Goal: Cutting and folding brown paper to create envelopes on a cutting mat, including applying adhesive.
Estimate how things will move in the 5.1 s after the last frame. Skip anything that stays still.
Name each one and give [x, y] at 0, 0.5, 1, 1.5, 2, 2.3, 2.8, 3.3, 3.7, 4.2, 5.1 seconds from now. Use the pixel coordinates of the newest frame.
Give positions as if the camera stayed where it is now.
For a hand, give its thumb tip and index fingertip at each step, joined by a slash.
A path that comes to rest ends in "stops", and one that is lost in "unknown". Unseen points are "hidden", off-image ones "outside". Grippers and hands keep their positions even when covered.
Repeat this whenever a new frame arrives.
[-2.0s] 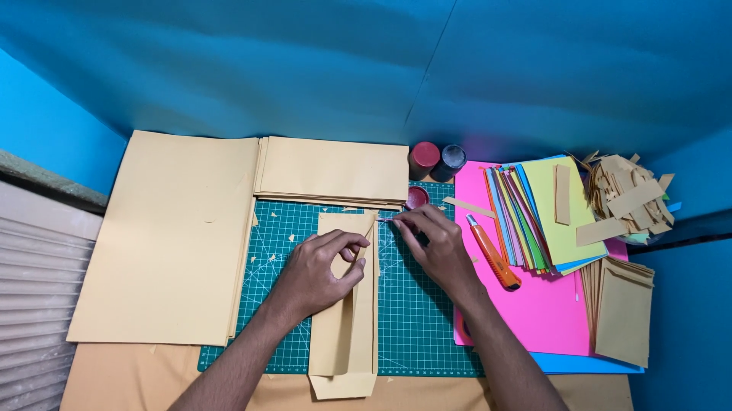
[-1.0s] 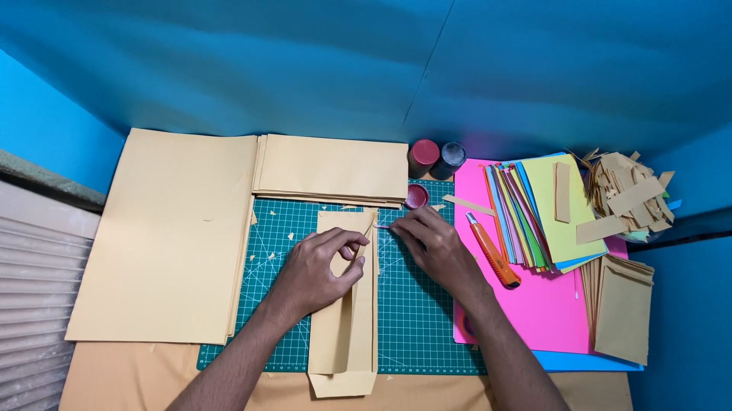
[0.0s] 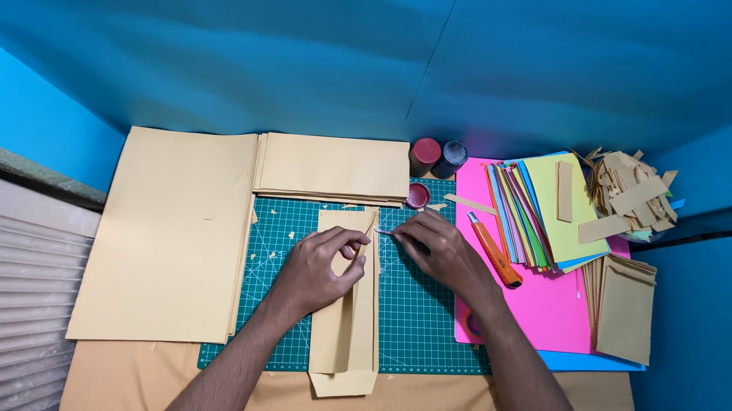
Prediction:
pink cotton swab: [395, 234] [395, 242] [397, 245] [395, 240] [394, 251] [394, 241] [394, 243] [394, 258] [394, 254] [396, 256] [396, 260]
right hand: [397, 236]/[392, 233] [393, 244]/[389, 241] [401, 250]/[395, 241] [402, 250]/[394, 242] [397, 254]/[390, 250] [398, 247]/[391, 240] [401, 248]/[393, 242] [394, 259]/[387, 253] [394, 260]/[389, 252] [397, 257]/[392, 254] [398, 265]/[390, 259]

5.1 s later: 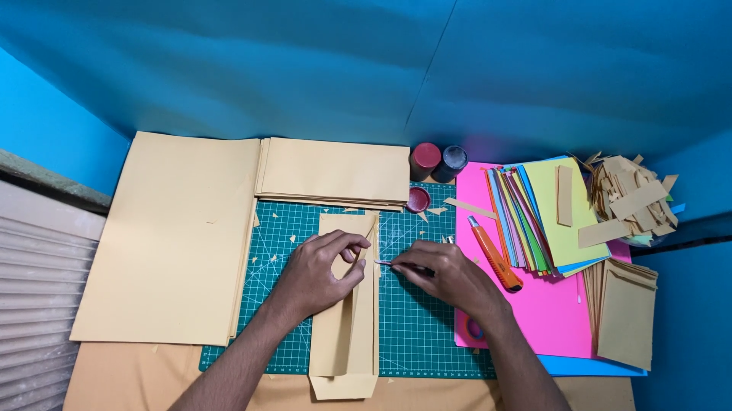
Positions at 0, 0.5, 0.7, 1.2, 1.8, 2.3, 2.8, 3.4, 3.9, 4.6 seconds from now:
pink cotton swab: [396, 264] [396, 264] [395, 276] [396, 271] [395, 278] [414, 268] [420, 263] [420, 258] [428, 248] [440, 223]
left hand: [363, 261]/[367, 247] [362, 261]/[367, 247] [362, 261]/[367, 247] [362, 261]/[367, 247] [362, 260]/[367, 246] [368, 254]/[374, 238] [372, 260]/[381, 233] [376, 262]/[378, 224] [376, 264]/[379, 222] [373, 255]/[373, 252]
right hand: [398, 268]/[390, 262] [395, 265]/[388, 261] [392, 277]/[387, 275] [396, 273]/[389, 268] [393, 281]/[387, 276] [412, 272]/[408, 269] [417, 265]/[415, 261] [419, 260]/[416, 255] [424, 251]/[420, 246] [437, 226]/[439, 219]

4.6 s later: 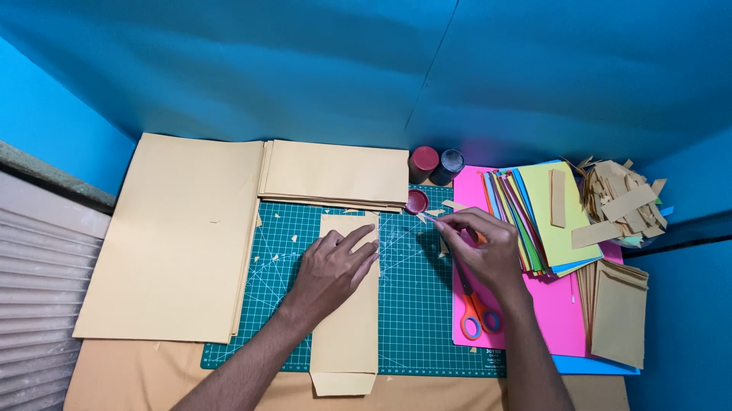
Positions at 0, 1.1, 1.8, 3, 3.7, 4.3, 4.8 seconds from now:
pink cotton swab: [438, 223] [462, 155] [425, 242] [394, 276] [396, 277] [396, 285] [393, 299]
left hand: [373, 254]/[373, 251] [385, 301]/[369, 252] [370, 292]/[356, 286] [363, 286]/[352, 290] stops
right hand: [436, 226]/[437, 219] [465, 159]/[462, 161] [432, 244]/[424, 237] [393, 275]/[387, 273] [393, 279]/[389, 277] [395, 288]/[390, 287] [393, 299]/[387, 298]

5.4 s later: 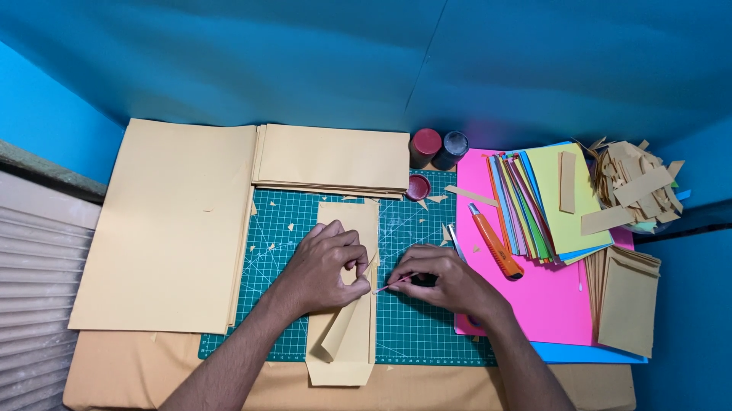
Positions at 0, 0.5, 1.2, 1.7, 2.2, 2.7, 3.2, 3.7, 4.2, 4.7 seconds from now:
pink cotton swab: [393, 284] [393, 290] [395, 295] [392, 293] [392, 301] [390, 297] [390, 306] [390, 308] [390, 302] [389, 302]
right hand: [391, 286]/[388, 283] [390, 291]/[388, 290] [392, 296]/[389, 295] [389, 296]/[385, 293] [389, 306]/[387, 302] [385, 302]/[386, 300] [387, 309]/[383, 304] [386, 313]/[382, 309] [387, 306]/[383, 302] [386, 305]/[380, 301]

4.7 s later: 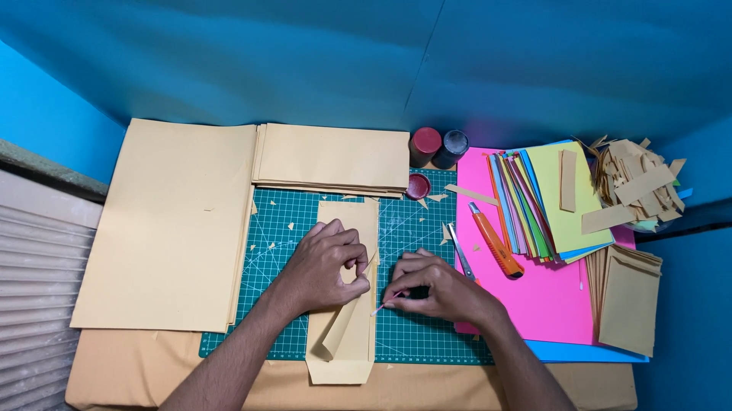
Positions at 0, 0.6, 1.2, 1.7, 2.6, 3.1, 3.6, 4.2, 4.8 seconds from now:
pink cotton swab: [389, 301] [400, 299] [412, 282] [411, 254] [399, 250] [400, 249] [420, 239] [407, 243] [392, 252]
left hand: [363, 276]/[352, 278] [367, 267]/[356, 275] [372, 266]/[367, 258] [370, 270]/[369, 258] [369, 272]/[372, 250] stops
right hand: [385, 304]/[380, 300] [394, 301]/[391, 299] [408, 287]/[404, 285] [410, 261]/[407, 254] [398, 251]/[395, 246] [400, 251]/[396, 247] [415, 239]/[413, 236] [409, 248]/[402, 240] [395, 254]/[391, 255]

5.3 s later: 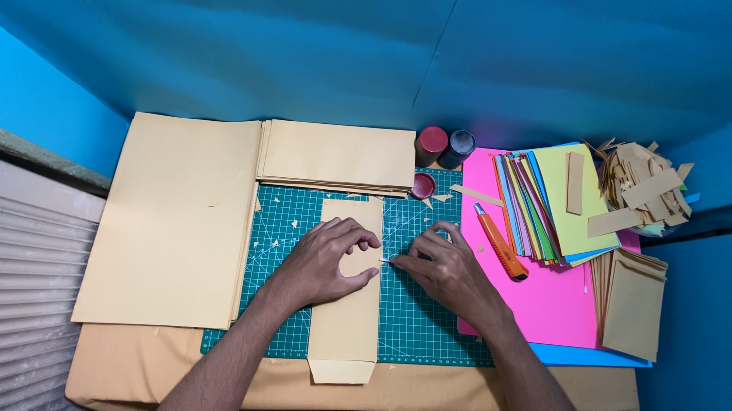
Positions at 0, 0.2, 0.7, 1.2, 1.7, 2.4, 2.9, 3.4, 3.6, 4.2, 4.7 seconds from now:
pink cotton swab: [396, 263] [396, 267] [396, 276] [394, 292] [394, 309] [402, 315] [476, 201] [480, 133] [476, 138] [507, 154] [411, 313]
left hand: [374, 272]/[376, 247] [373, 272]/[376, 247] [372, 267]/[376, 246] [371, 267]/[376, 247] [371, 268]/[376, 248] [371, 268]/[375, 248] [378, 288]/[372, 285] [361, 379]/[357, 325] [358, 369]/[358, 327] [352, 340]/[350, 336] [349, 332]/[343, 326]
right hand: [400, 264]/[394, 266] [400, 269]/[395, 270] [399, 279]/[393, 281] [396, 301]/[388, 292] [395, 318]/[386, 310] [405, 323]/[392, 314] [476, 192]/[483, 183] [477, 133]/[481, 129] [468, 138]/[472, 134] [499, 151]/[502, 145] [422, 319]/[420, 308]

